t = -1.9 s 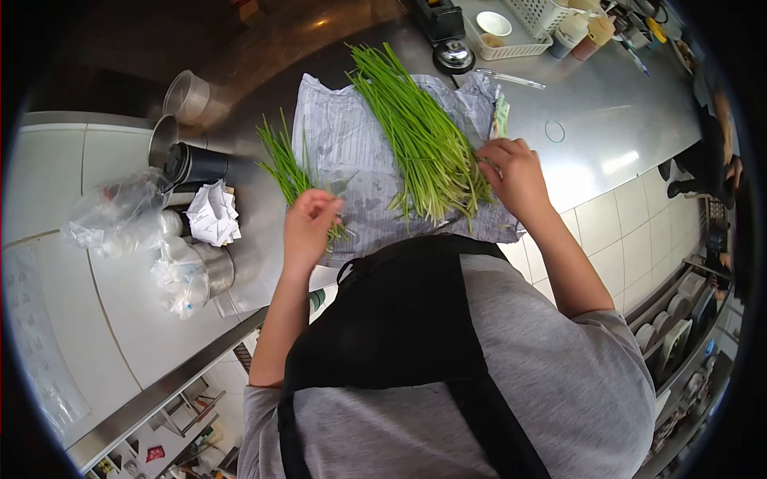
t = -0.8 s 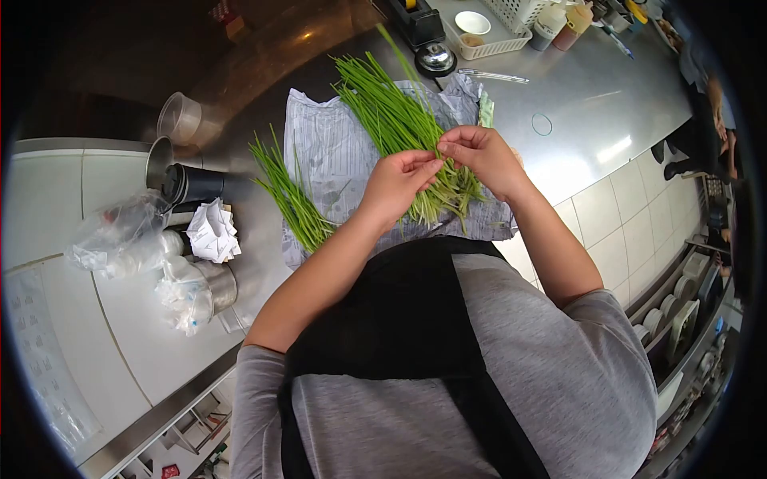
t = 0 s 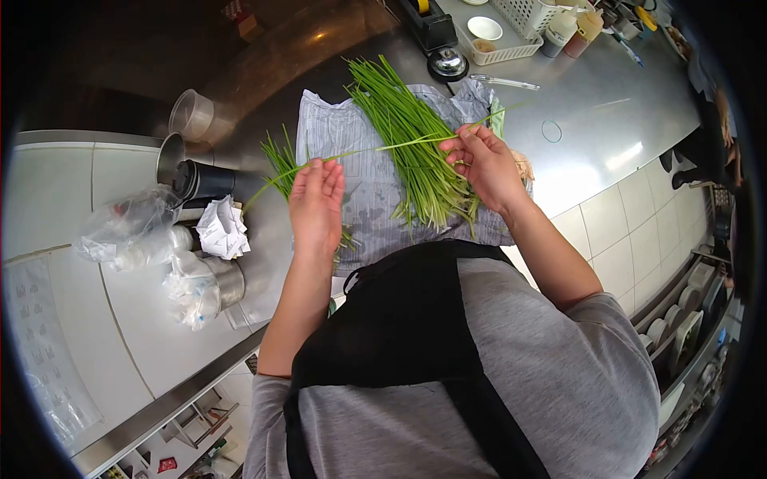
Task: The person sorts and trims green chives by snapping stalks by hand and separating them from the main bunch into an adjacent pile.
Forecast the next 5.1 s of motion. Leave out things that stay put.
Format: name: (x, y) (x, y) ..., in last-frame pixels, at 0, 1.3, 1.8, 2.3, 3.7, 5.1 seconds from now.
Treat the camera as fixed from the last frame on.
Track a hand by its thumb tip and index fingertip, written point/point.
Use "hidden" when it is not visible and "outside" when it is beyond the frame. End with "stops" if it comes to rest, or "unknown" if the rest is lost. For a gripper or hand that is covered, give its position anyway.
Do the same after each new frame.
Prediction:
green chive stalk: (326, 159) (299, 160) hidden hidden hidden hidden
green chive stalk: hidden hidden hidden hidden (407, 126) (351, 143)
left hand: (314, 164)/(320, 164) (350, 185)/(358, 183) (314, 237)/(303, 225) (328, 214)/(318, 202) (444, 165)/(443, 163) (392, 183)/(390, 181)
right hand: (465, 132)/(459, 134) (460, 170)/(457, 165) (477, 153)/(481, 150) (422, 169)/(427, 166) (454, 144)/(449, 135) (425, 174)/(414, 180)

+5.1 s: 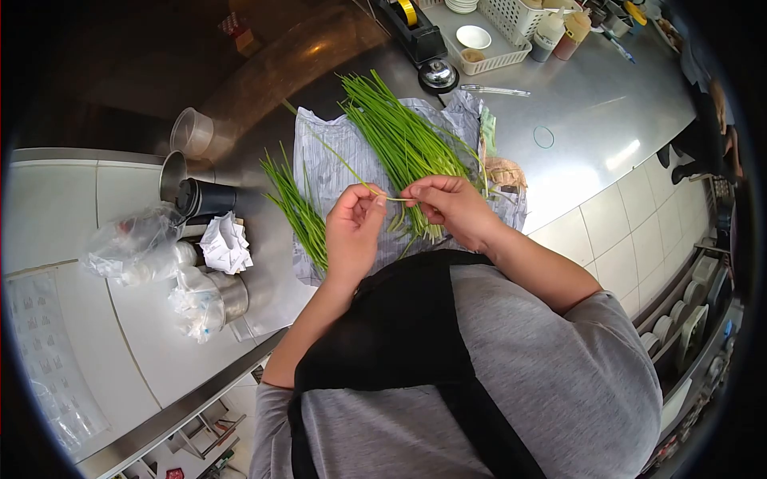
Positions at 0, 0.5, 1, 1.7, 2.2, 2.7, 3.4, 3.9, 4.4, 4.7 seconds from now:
green chive stalk: (343, 162) (327, 190) (339, 191) hidden hidden hidden hidden hidden hidden hidden
green chive stalk: hidden hidden hidden hidden hidden hidden (358, 163) (335, 177) (267, 162) (301, 165)
left hand: (383, 199)/(381, 197) (370, 203)/(372, 200) (362, 222)/(361, 221) (374, 242)/(367, 238) (317, 243)/(311, 243) (408, 196)/(401, 192) (370, 180)/(370, 180) (330, 174)/(334, 171) (278, 173)/(283, 171) (306, 175)/(310, 172)
right hand: (416, 189)/(405, 195) (473, 188)/(468, 174) (490, 192)/(493, 185) (447, 197)/(436, 189) (487, 185)/(483, 178) (457, 177)/(452, 171) (435, 189)/(432, 172) (417, 231)/(405, 221) (451, 192)/(445, 189) (421, 204)/(418, 201)

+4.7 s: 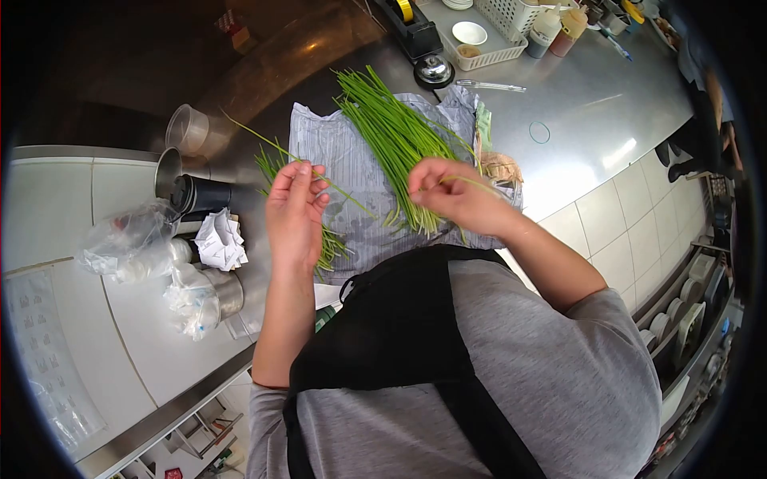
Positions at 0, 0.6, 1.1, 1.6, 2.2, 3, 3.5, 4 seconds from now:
green chive stalk: (295, 158) (350, 184) hidden hidden hidden hidden hidden hidden
left hand: (300, 168)/(305, 166) (343, 185)/(346, 183) (396, 222)/(392, 220) (322, 228)/(321, 226) (327, 204)/(316, 194) (450, 201)/(444, 195) (429, 214)/(429, 212) (404, 209)/(404, 206)
right hand: (416, 197)/(413, 194) (449, 185)/(449, 183) (451, 192)/(446, 180) (464, 187)/(457, 181) (477, 189)/(476, 174) (460, 198)/(457, 195) (470, 187)/(466, 188) (485, 187)/(479, 185)

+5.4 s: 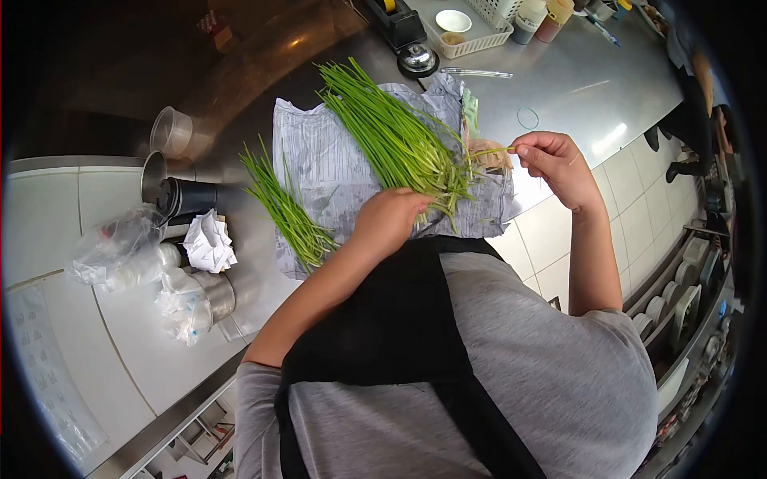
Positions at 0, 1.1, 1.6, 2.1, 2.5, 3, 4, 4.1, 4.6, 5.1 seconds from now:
green chive stalk: hidden hidden hidden hidden (382, 135) (381, 137) (379, 141) (377, 139) (353, 140) (388, 154)
left hand: (424, 208)/(421, 203) (350, 213)/(375, 225) (300, 235)/(291, 206) (298, 236)/(280, 209) (395, 170)/(401, 164) (403, 168)/(408, 166) (407, 185)/(410, 180) (404, 177)/(405, 171) (383, 163)/(392, 161) (401, 184)/(408, 183)
right hand: (519, 149)/(511, 151) (443, 192)/(448, 203) (444, 178)/(439, 166) (414, 167)/(423, 167) (418, 188)/(417, 183) (427, 178)/(425, 177) (407, 178)/(408, 168) (411, 179)/(414, 171) (428, 168)/(423, 169) (413, 119)/(384, 103)

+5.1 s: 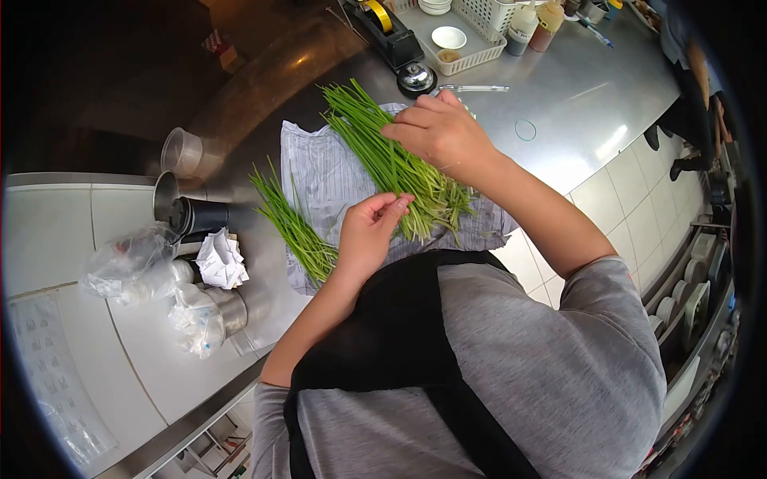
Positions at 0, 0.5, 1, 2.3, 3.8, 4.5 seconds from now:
green chive stalk: (389, 174) (297, 212) hidden hidden hidden hidden
green chive stalk: hidden hidden hidden (370, 117) (321, 153) hidden
left hand: (403, 202)/(410, 201) (308, 233)/(304, 229) (305, 233)/(292, 228) (398, 172)/(403, 166) (367, 181)/(368, 169) (295, 245)/(286, 244)
right hand: (411, 140)/(382, 127) (465, 173)/(460, 169) (421, 195)/(427, 189) (414, 213)/(413, 213) (430, 186)/(423, 183) (445, 188)/(448, 185)

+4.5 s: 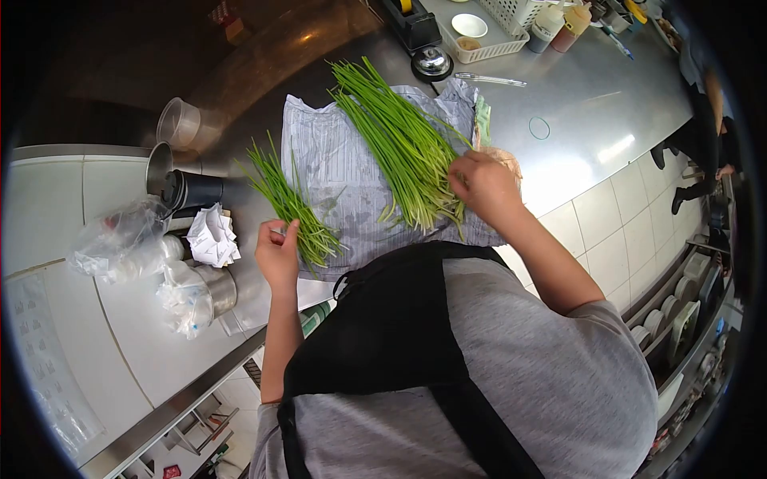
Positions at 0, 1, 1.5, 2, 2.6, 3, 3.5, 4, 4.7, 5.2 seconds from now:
green chive stalk: hidden hidden (403, 143) (358, 129) (344, 136) (366, 160) (354, 175) hidden hidden hidden
green chive stalk: hidden hidden hidden hidden hidden hidden hidden hidden (420, 173) (403, 184)
left hand: (291, 226)/(282, 225) (293, 205)/(291, 196) (338, 203)/(343, 189) (403, 170)/(406, 168) (403, 182)/(403, 180) (387, 173)/(396, 170) (368, 199)/(375, 199) (321, 255)/(314, 271) (421, 177)/(427, 175) (402, 192)/(410, 196)
right hand: (455, 179)/(459, 176) (444, 171)/(448, 172) (432, 183)/(429, 179) (441, 173)/(437, 173) (442, 174)/(444, 159) (424, 196)/(425, 194) (465, 170)/(457, 170) (475, 164)/(480, 150) (431, 205)/(441, 208) (438, 156)/(429, 137)

